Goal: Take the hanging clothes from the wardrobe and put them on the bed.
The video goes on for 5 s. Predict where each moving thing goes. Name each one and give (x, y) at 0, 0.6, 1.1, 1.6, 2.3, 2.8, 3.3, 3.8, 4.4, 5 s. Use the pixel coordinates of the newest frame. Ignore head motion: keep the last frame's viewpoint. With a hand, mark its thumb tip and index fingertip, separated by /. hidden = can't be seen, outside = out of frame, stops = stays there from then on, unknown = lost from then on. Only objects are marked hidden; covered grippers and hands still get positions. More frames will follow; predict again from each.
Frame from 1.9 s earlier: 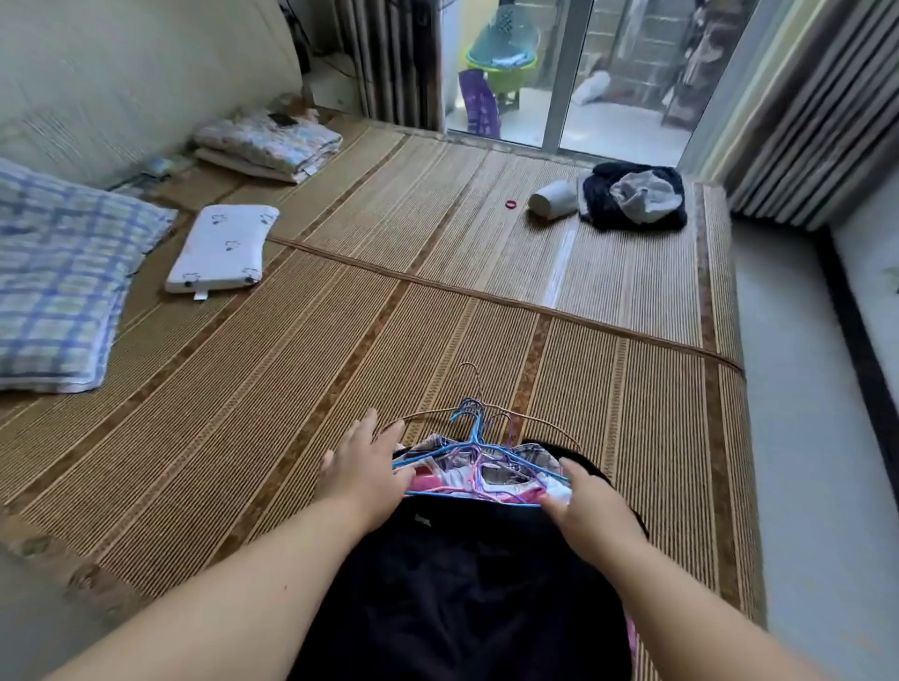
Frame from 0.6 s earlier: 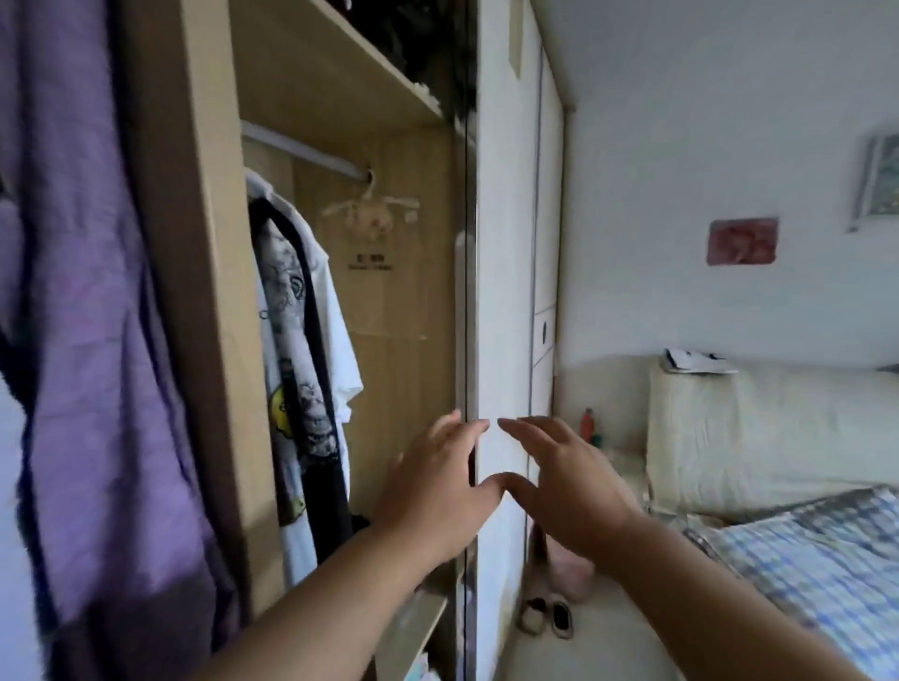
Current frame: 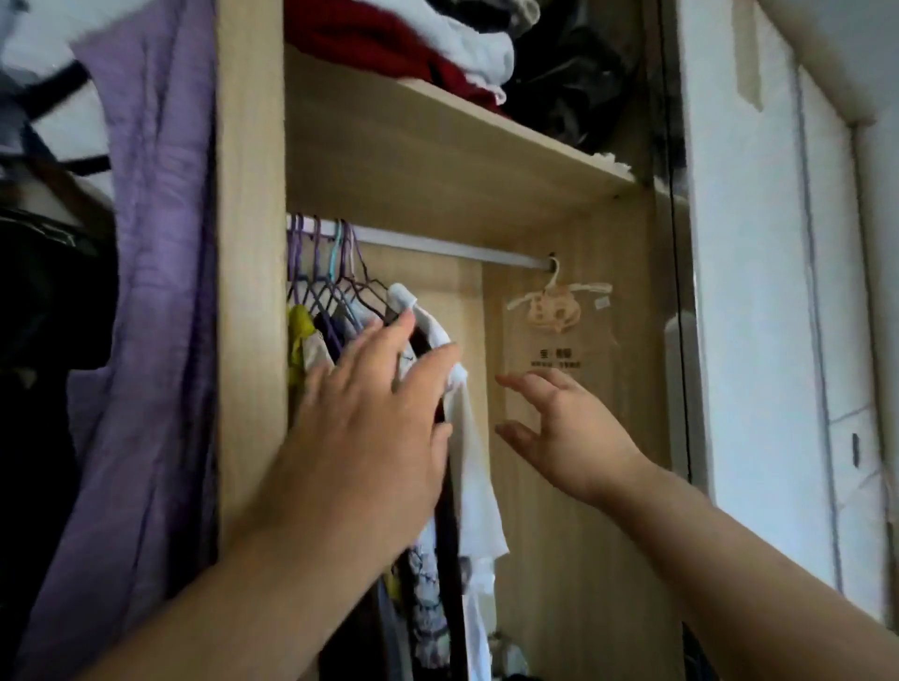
white collared shirt on hanger: (472, 491) (448, 433) (463, 415) (511, 407) outside outside hidden hidden hidden hidden
left hand: (440, 439)/(445, 351) (336, 277)/(315, 167) (343, 252)/(287, 131) (336, 268)/(301, 155) (643, 488)/(618, 484) outside unknown
right hand: (492, 419)/(490, 365) (420, 306)/(416, 304) (416, 288)/(422, 302) (512, 271)/(510, 289) (880, 543)/(882, 561) unknown

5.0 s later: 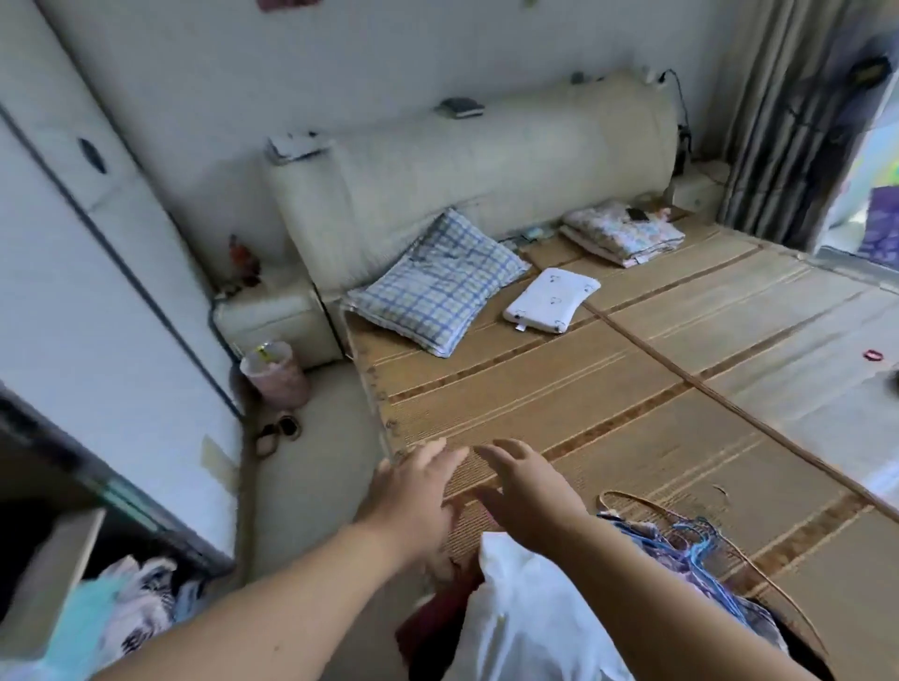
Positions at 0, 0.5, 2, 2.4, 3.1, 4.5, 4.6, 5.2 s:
left hand: (458, 490)/(465, 430) outside unknown
right hand: (469, 483)/(468, 436) outside unknown

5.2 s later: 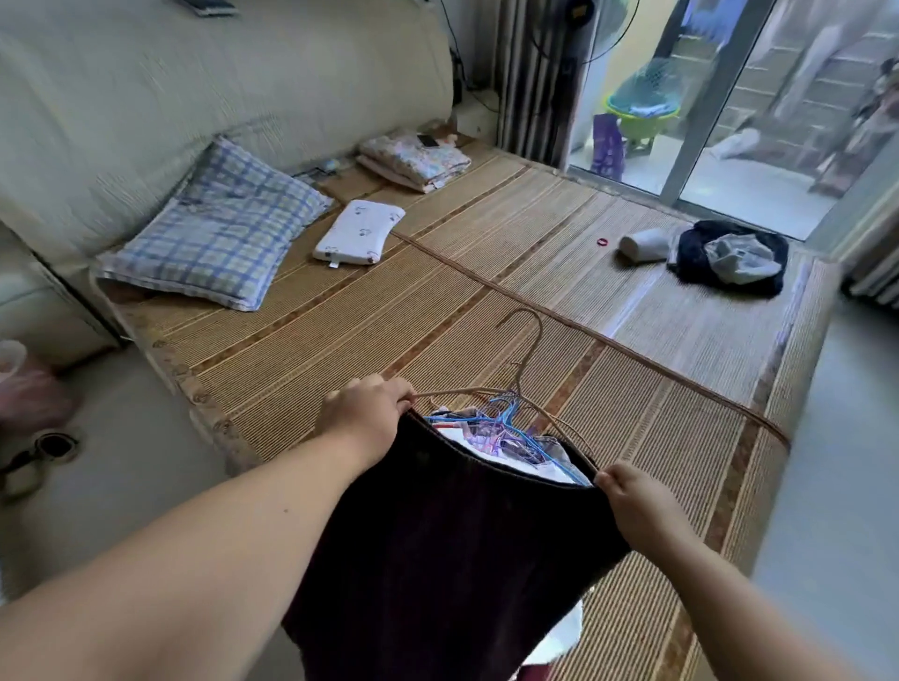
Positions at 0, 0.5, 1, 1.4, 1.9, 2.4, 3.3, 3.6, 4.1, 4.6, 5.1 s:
plain dark shorts on hanger: (449, 562) (464, 502) (395, 546) stops
left hand: (406, 389)/(413, 390) (423, 390)/(423, 371) (315, 417)/(312, 377) outside unknown
right hand: (598, 472)/(599, 489) (548, 451)/(556, 436) (368, 424)/(357, 380) outside unknown

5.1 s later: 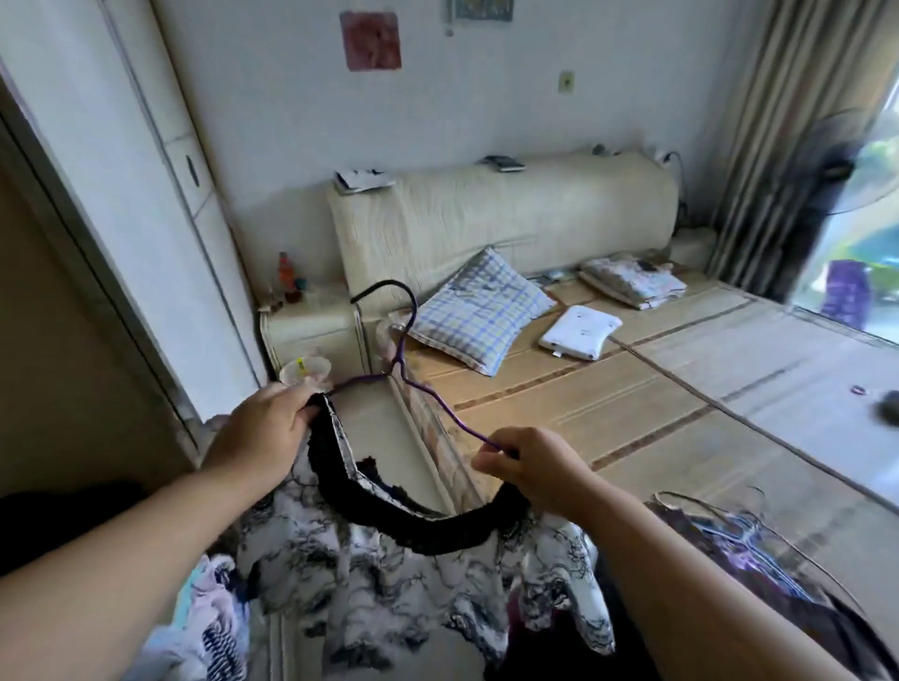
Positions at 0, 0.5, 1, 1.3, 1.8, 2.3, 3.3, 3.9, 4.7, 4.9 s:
black and white floral blouse on hanger: (421, 576) outside (711, 673) (693, 668) (650, 648) stops
left hand: (304, 410)/(318, 395) (591, 494)/(595, 498) (709, 461)/(708, 472) (687, 471)/(682, 466) (639, 481)/(625, 440) (352, 444)/(329, 370) unknown
right hand: (468, 458)/(484, 467) (792, 627)/(819, 659) (895, 586)/(886, 595) (842, 573)/(834, 581) (679, 494)/(671, 454) (350, 448)/(319, 405) unknown

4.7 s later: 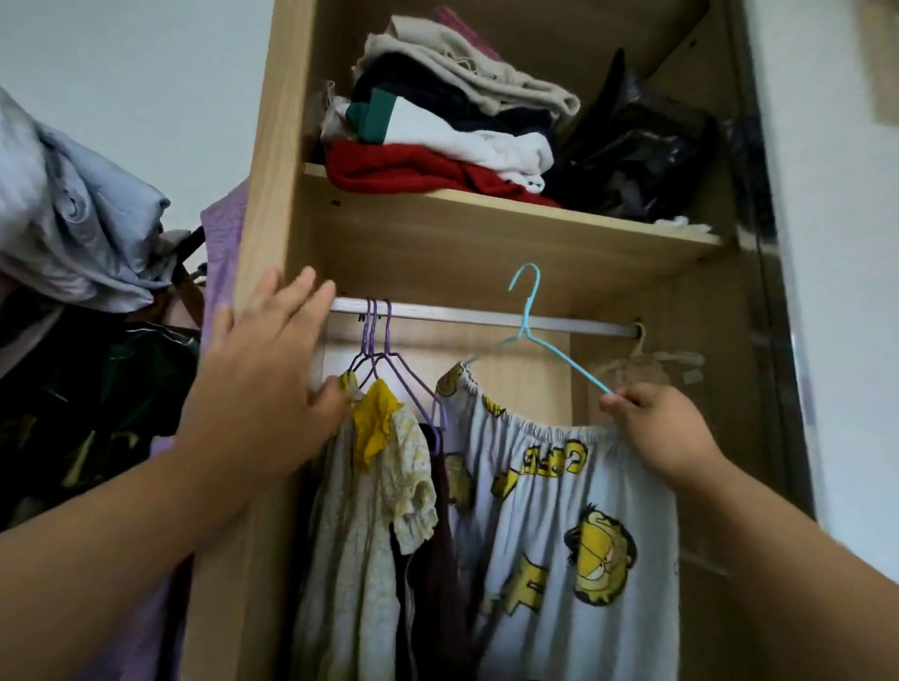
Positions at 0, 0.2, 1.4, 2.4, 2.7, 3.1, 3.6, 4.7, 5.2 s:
Garfield print shorts on hanger: (562, 534) (626, 649) hidden hidden hidden hidden hidden hidden hidden
left hand: (336, 381)/(327, 291) (470, 479)/(494, 411) unknown
right hand: (606, 390)/(601, 408) (713, 459)/(708, 485) unknown

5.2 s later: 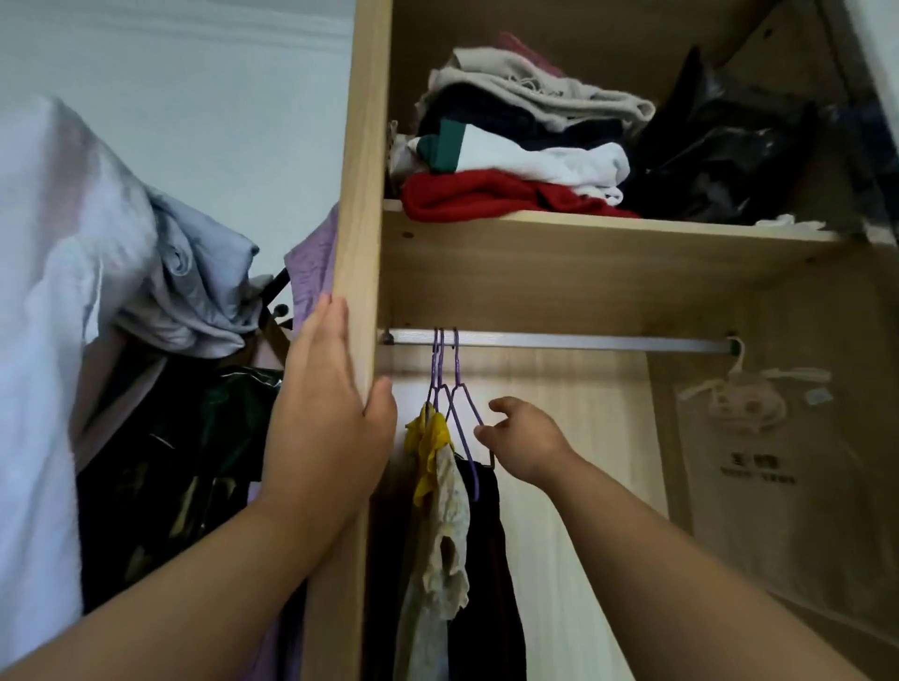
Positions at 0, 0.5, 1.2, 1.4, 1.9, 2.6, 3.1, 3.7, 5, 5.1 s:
maroon white-striped shorts on hanger: (487, 576) (535, 557) outside outside hidden hidden hidden hidden hidden hidden
left hand: (382, 374)/(335, 284) (374, 380)/(333, 294) (625, 533)/(613, 440) (836, 669)/(764, 564) outside unknown
right hand: (479, 427)/(493, 405) (531, 398)/(529, 408) (892, 549)/outside outside unknown

